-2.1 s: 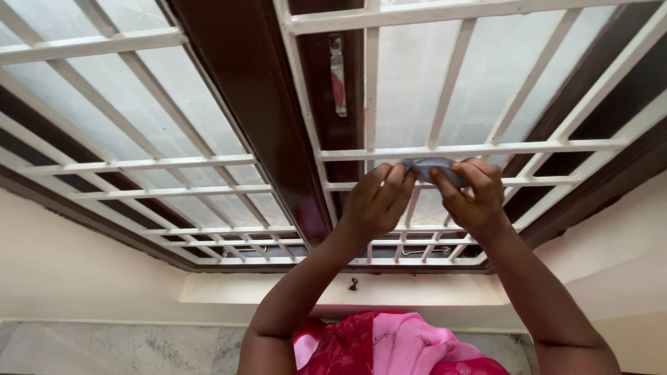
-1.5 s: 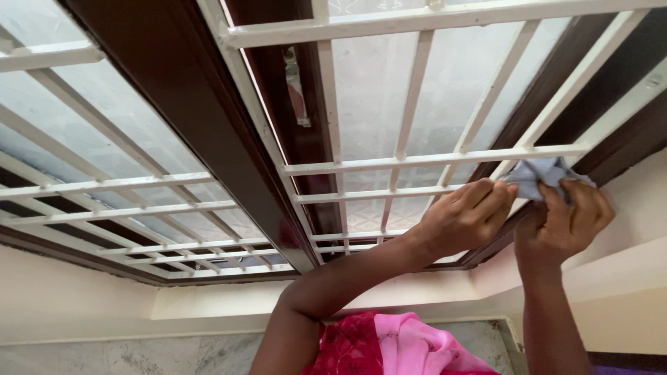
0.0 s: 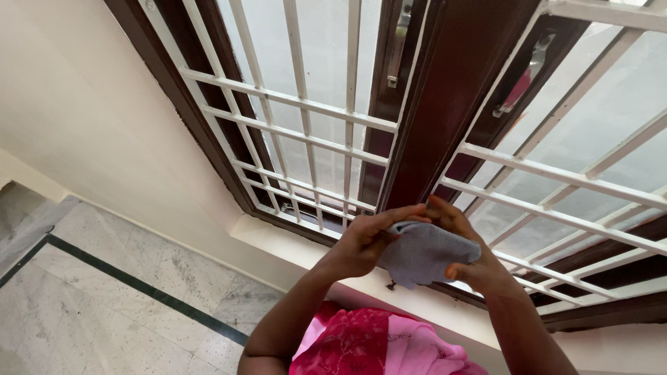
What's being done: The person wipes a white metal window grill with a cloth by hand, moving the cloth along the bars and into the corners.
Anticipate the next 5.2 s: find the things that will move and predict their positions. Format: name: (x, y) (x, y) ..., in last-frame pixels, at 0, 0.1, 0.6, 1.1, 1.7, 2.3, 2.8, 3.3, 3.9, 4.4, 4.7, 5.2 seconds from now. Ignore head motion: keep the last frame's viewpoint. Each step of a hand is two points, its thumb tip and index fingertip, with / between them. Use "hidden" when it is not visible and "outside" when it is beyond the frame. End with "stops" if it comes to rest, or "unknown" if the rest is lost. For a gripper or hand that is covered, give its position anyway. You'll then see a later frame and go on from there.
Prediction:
grey-blue cloth: (427, 253) (417, 258) (414, 145) (397, 214) (374, 264) (463, 151) (359, 110) (195, 79) (296, 102) (383, 176) (401, 166) (418, 173)
left hand: (392, 239)/(417, 210) (389, 244)/(425, 222) (387, 149)/(392, 132) (397, 227)/(390, 209) (375, 277)/(373, 254) (441, 172)/(447, 138) (341, 118)/(338, 95) (183, 97)/(176, 72) (280, 108)/(281, 87) (371, 169)/(368, 147) (388, 168)/(389, 138) (398, 170)/(404, 138)
right hand: (453, 270)/(435, 210) (423, 274)/(416, 226) (445, 156)/(462, 154) (405, 238)/(402, 217) (385, 285)/(373, 264) (443, 176)/(457, 149) (366, 124)/(366, 117) (204, 94)/(201, 88) (313, 128)/(305, 116) (399, 182)/(408, 172) (406, 176)/(411, 159) (421, 188)/(416, 178)

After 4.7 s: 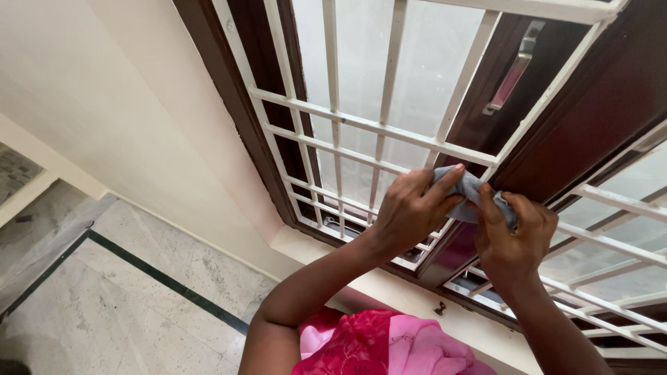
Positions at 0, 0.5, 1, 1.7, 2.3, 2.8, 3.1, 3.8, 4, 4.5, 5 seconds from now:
grey-blue cloth: (472, 195) (490, 203) (440, 209) (324, 175) (433, 199) (473, 236) (371, 198) (353, 164) (358, 170) (406, 185) (444, 221)
left hand: (457, 196)/(461, 166) (467, 199)/(477, 166) (411, 215)/(414, 194) (301, 176)/(300, 156) (404, 185)/(405, 178) (439, 232)/(450, 216) (342, 201)/(347, 183) (336, 178)/(334, 170) (343, 181)/(341, 172) (391, 193)/(388, 186) (410, 225)/(414, 211)
right hand: (473, 205)/(483, 189) (490, 218)/(489, 208) (451, 230)/(460, 216) (339, 176)/(330, 167) (459, 215)/(452, 196) (505, 260)/(499, 247) (390, 210)/(388, 199) (353, 184)/(358, 176) (365, 185)/(365, 180) (410, 199)/(417, 192) (437, 233)/(442, 234)

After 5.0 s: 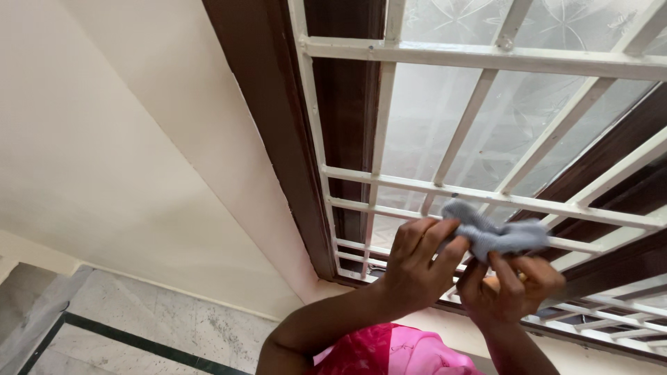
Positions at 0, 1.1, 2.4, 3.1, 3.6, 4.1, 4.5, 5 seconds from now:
grey-blue cloth: (492, 235) (579, 253) (335, 206) (320, 201) (330, 202) (333, 209) (330, 240) (375, 232)
left hand: (458, 248)/(462, 233) (550, 281)/(557, 273) (338, 234)/(324, 212) (330, 223)/(320, 210) (336, 227)/(329, 203) (337, 234)/(328, 216) (324, 265)/(325, 246) (373, 263)/(363, 237)
right hand: (481, 247)/(491, 249) (566, 267)/(600, 274) (346, 241)/(332, 216) (344, 218)/(336, 193) (347, 241)/(347, 209) (335, 234)/(340, 198) (348, 256)/(344, 237) (398, 252)/(401, 228)

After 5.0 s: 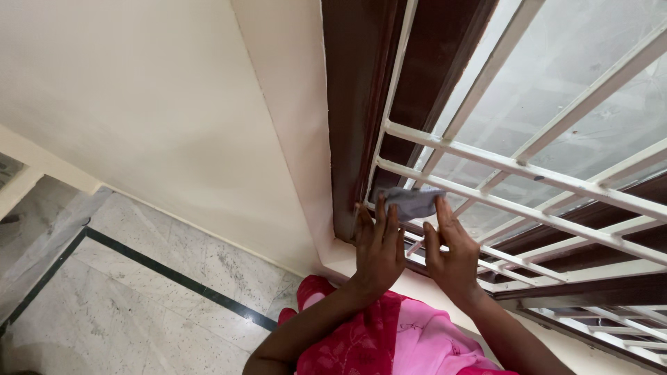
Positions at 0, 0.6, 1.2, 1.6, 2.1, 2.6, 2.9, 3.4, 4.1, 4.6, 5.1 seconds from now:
grey-blue cloth: (409, 202) (394, 183) (433, 249) (430, 226) (466, 202) (441, 213) (443, 223) (489, 231) (474, 235) (560, 224) (546, 273)
left hand: (401, 233)/(395, 206) (405, 229)/(399, 190) (418, 245)/(426, 230) (421, 237)/(425, 222) (452, 206)/(450, 191) (421, 218)/(427, 211) (426, 245)/(430, 229) (467, 246)/(478, 226) (458, 250)/(458, 230) (514, 241)/(535, 220) (512, 269)/(520, 257)
right hand: (429, 225)/(438, 201) (409, 198)/(413, 183) (447, 256)/(451, 245) (437, 242)/(440, 228) (456, 235)/(468, 219) (433, 222)/(442, 221) (436, 245)/(443, 225) (476, 250)/(492, 238) (472, 255)/(477, 247) (533, 242)/(559, 231) (519, 282)/(532, 266)

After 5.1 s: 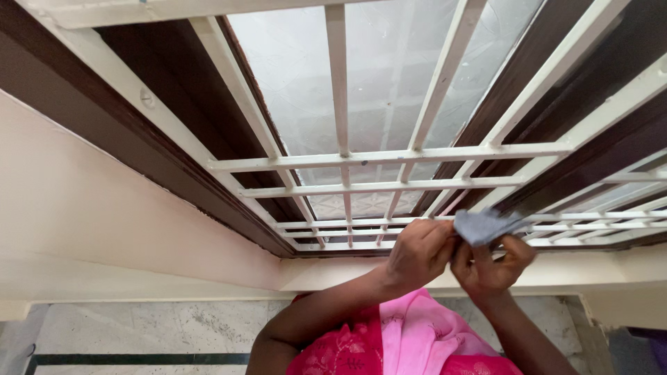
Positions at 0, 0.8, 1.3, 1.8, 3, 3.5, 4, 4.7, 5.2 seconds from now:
grey-blue cloth: (485, 226) (380, 234) (289, 243) (326, 233) (436, 224) (451, 236) (427, 237) (410, 241) (411, 251)
left hand: (452, 237)/(455, 222) (355, 255)/(362, 239) (294, 268)/(286, 250) (322, 264)/(316, 240) (419, 242)/(425, 228) (433, 246)/(437, 232) (418, 252)/(422, 228) (402, 243)/(399, 235) (398, 267)/(389, 258)
right hand: (467, 240)/(470, 223) (388, 236)/(387, 228) (304, 247)/(294, 241) (331, 262)/(327, 228) (447, 232)/(448, 224) (460, 253)/(467, 239) (424, 253)/(426, 224) (409, 269)/(405, 231) (426, 286)/(422, 249)

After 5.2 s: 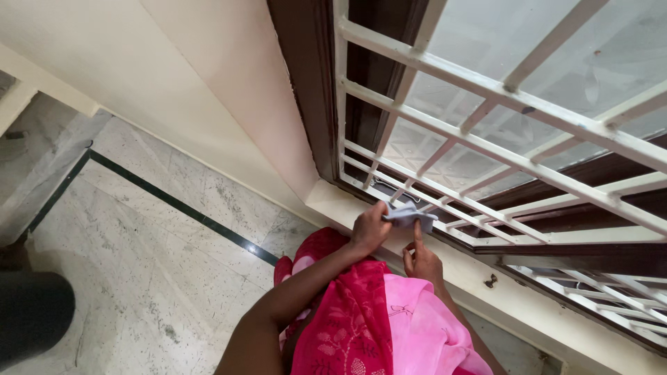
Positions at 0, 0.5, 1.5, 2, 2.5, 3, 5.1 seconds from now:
grey-blue cloth: (409, 216) (410, 206) (369, 206) (344, 180) (345, 191) (332, 136) (430, 102)
left hand: (389, 222)/(386, 211) (409, 213)/(407, 193) (360, 207)/(349, 205) (347, 191)/(339, 177) (336, 200)/(332, 192) (327, 161)/(335, 144) unknown
right hand: (403, 252)/(419, 219) (396, 233)/(401, 213) (372, 232)/(381, 206) (345, 208)/(354, 189) (350, 207)/(346, 196) (332, 164)/(338, 129) (425, 113)/(421, 96)

